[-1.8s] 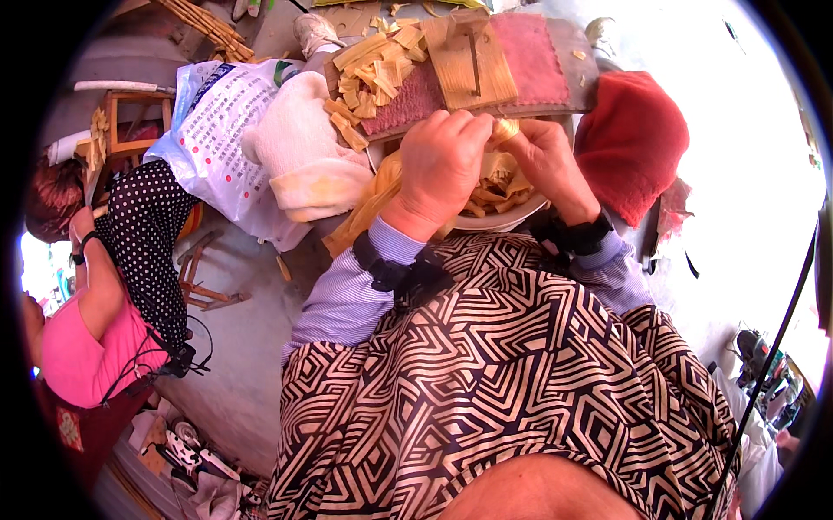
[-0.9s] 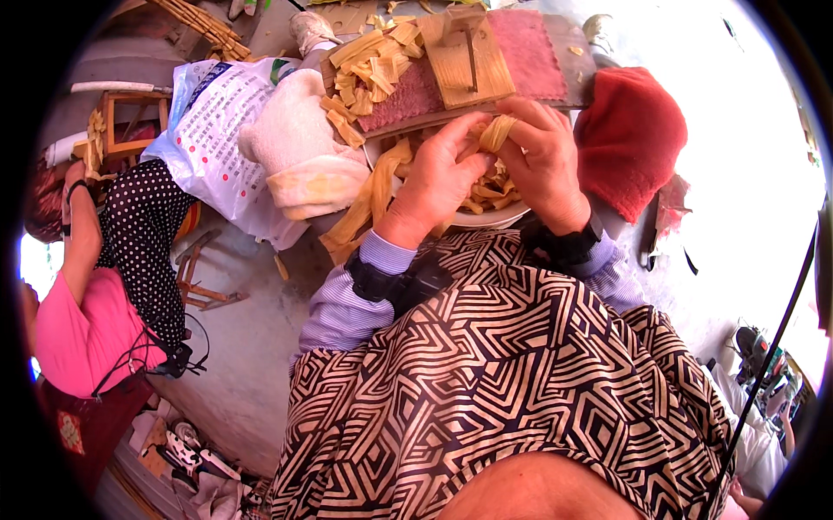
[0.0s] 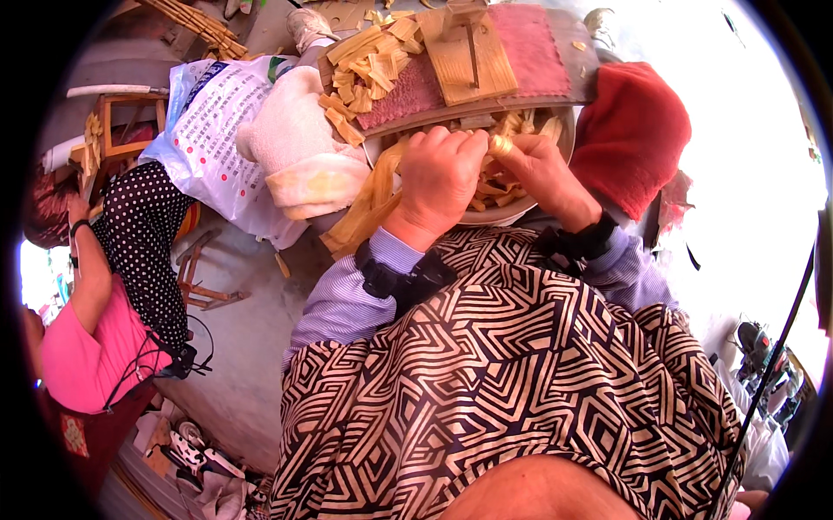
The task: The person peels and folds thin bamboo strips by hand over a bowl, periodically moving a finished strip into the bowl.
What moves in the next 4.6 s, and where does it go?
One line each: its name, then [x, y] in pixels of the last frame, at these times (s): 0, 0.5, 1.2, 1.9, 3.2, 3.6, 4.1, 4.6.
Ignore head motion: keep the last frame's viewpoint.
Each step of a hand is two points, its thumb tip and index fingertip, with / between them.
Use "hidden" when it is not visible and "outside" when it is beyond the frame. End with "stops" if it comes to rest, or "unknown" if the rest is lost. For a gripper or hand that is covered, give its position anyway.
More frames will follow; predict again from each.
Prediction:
long pale yellow strip: [498, 144] [497, 147] [487, 130] [541, 152] [515, 175] [555, 116] [529, 141] [495, 149]
left hand: [477, 153]/[484, 140] [491, 162]/[496, 131] [484, 148]/[480, 139] [541, 168]/[534, 158] [525, 138]/[505, 150] [549, 144]/[562, 126] [527, 167]/[530, 168] [485, 162]/[492, 127]
right hand: [490, 141]/[489, 161] [496, 144]/[477, 144] [503, 156]/[483, 142] [552, 143]/[544, 144] [511, 163]/[515, 186] [552, 109]/[541, 99] [539, 137]/[525, 120] [496, 145]/[475, 146]

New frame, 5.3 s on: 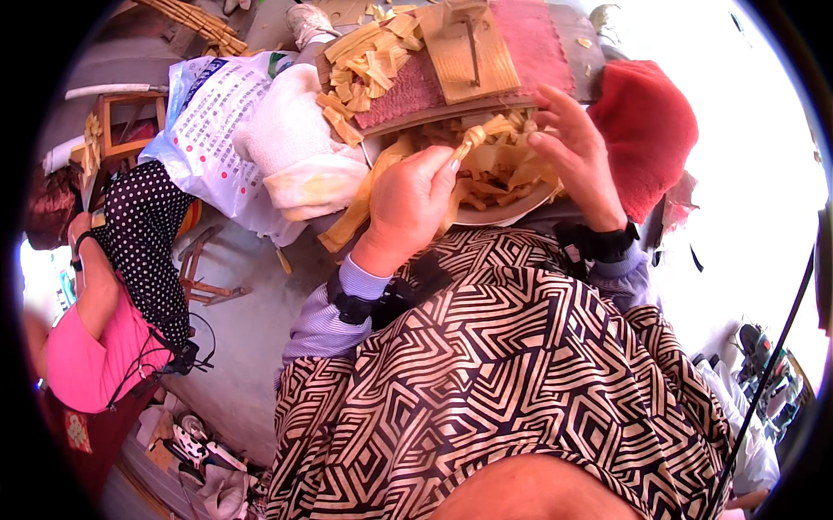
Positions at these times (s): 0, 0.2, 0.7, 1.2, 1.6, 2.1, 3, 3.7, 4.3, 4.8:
long pale yellow strip: [469, 142] [471, 147] [472, 151] [471, 103] [468, 64] [500, 133] [552, 102] [523, 138] [510, 132] [490, 134]
left hand: [458, 164]/[458, 161] [463, 160]/[461, 150] [462, 161]/[459, 156] [448, 105]/[453, 109] [448, 59]/[449, 59] [493, 124]/[497, 114] [550, 138]/[564, 110] [509, 151]/[520, 124] [489, 145]/[496, 161] [480, 144]/[475, 143]
right hand: [528, 135]/[532, 91] [518, 145]/[516, 100] [514, 140]/[514, 115] [511, 99]/[504, 98] [502, 57]/[501, 51] [509, 125]/[500, 102] [550, 106]/[538, 86] [526, 138]/[496, 132] [527, 111]/[529, 101] [506, 153]/[489, 114]

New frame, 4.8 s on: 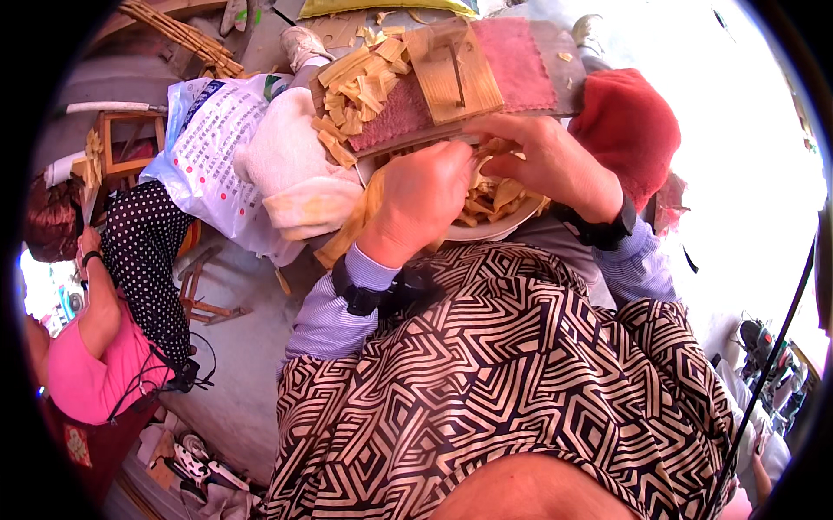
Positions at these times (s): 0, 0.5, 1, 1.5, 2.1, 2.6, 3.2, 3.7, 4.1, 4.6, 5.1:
long pale yellow strip: [479, 153] [472, 122] [455, 88] [435, 230] [485, 118] [492, 140] [491, 144] [437, 133] [471, 148] [479, 147] [459, 82]
left hand: [469, 163]/[465, 162] [451, 130]/[456, 140] [432, 84]/[430, 85] [493, 127]/[500, 128] [487, 142]/[498, 141] [469, 148]/[482, 125] [473, 154]/[476, 161] [419, 151]/[420, 153] [452, 152]/[450, 148] [462, 150]/[462, 151] [443, 79]/[444, 78]
right hand: [495, 171]/[477, 134] [509, 125]/[502, 121] [495, 83]/[494, 76] [475, 107]/[489, 105] [482, 117]/[477, 119] [483, 137]/[472, 150] [507, 127]/[506, 119] [532, 144]/[535, 139] [511, 158]/[509, 139] [501, 151]/[497, 143] [488, 73]/[485, 68]

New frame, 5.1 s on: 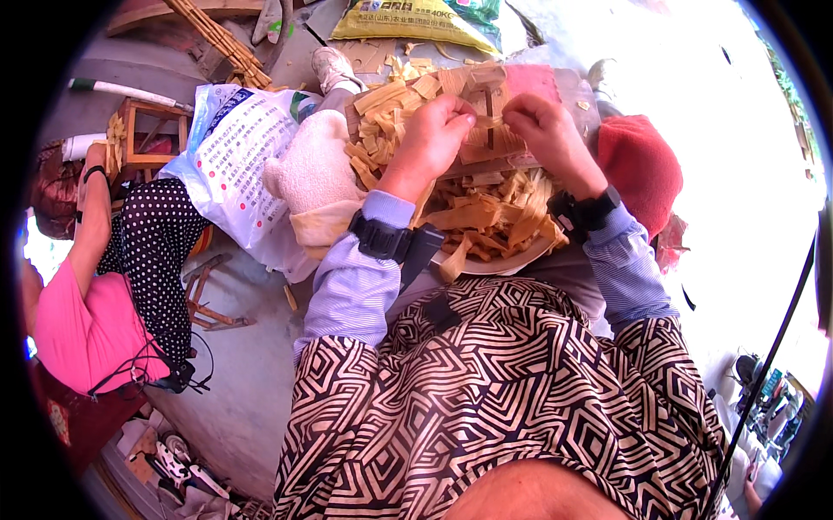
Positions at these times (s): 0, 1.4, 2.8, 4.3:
long pale yellow strip: [484, 122] [505, 169] [497, 199] [483, 126]
left hand: [470, 118]/[470, 117] [505, 191]/[514, 189] [489, 215]/[492, 221] [457, 127]/[462, 136]
right hand: [511, 116]/[509, 110] [506, 177]/[500, 166] [523, 164]/[519, 162] [519, 124]/[516, 124]

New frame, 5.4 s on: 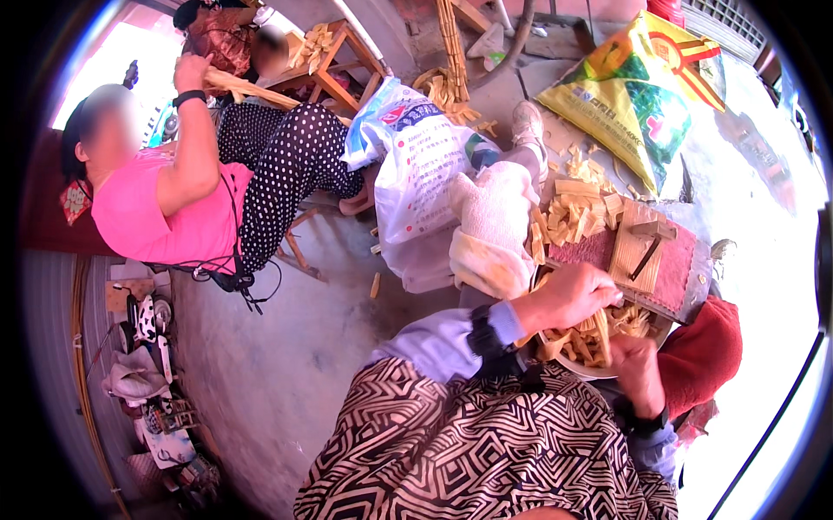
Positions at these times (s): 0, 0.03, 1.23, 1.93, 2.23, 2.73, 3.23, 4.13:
long pale yellow strip: [601, 331] [600, 342] [626, 316] [598, 307] [606, 321] [632, 256] [625, 255] [600, 349]
left hand: [617, 304]/[613, 314] [620, 303]/[614, 312] [623, 327]/[630, 311] [587, 311]/[585, 307] [599, 318]/[590, 321] [615, 249]/[611, 258] [617, 241]/[610, 238] [623, 301]/[612, 313]
right hand: [607, 343]/[605, 351] [592, 356]/[589, 362] [621, 318]/[613, 313] [637, 322]/[654, 297] [627, 335]/[632, 334] [664, 272]/[666, 287] [662, 271]/[662, 279] [587, 357]/[584, 362]

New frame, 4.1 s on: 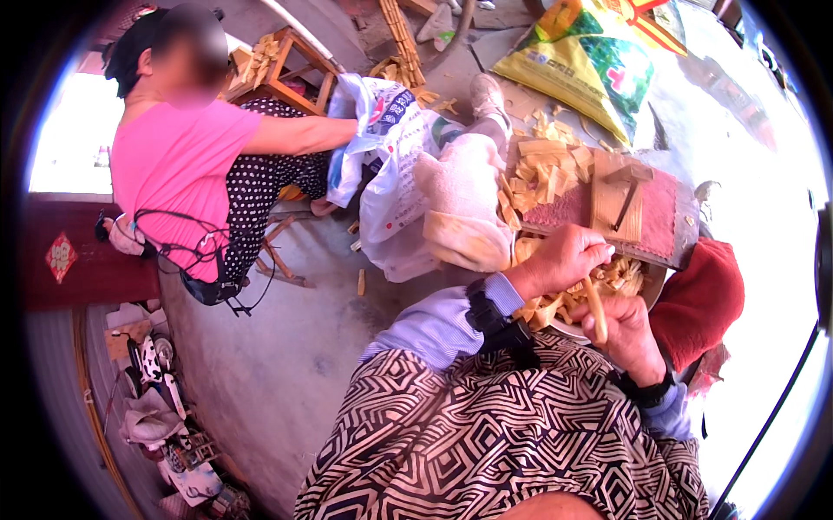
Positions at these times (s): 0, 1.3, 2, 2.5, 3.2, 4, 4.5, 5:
long pale yellow strip: [595, 305] [609, 269] [590, 265] [613, 215] [569, 238] [601, 288] [632, 257] [629, 270]
left hand: [610, 252]/[601, 266] [603, 277]/[602, 264] [584, 269]/[581, 263] [596, 212]/[586, 221] [580, 191]/[568, 200] [607, 246]/[593, 257] [630, 277]/[640, 266] [615, 275]/[617, 264]
right hand: [582, 315]/[579, 321] [599, 277]/[595, 269] [621, 262]/[626, 237] [647, 231]/[651, 238] [650, 224]/[644, 231] [605, 299]/[608, 310] [633, 258]/[631, 235] [626, 260]/[606, 265]

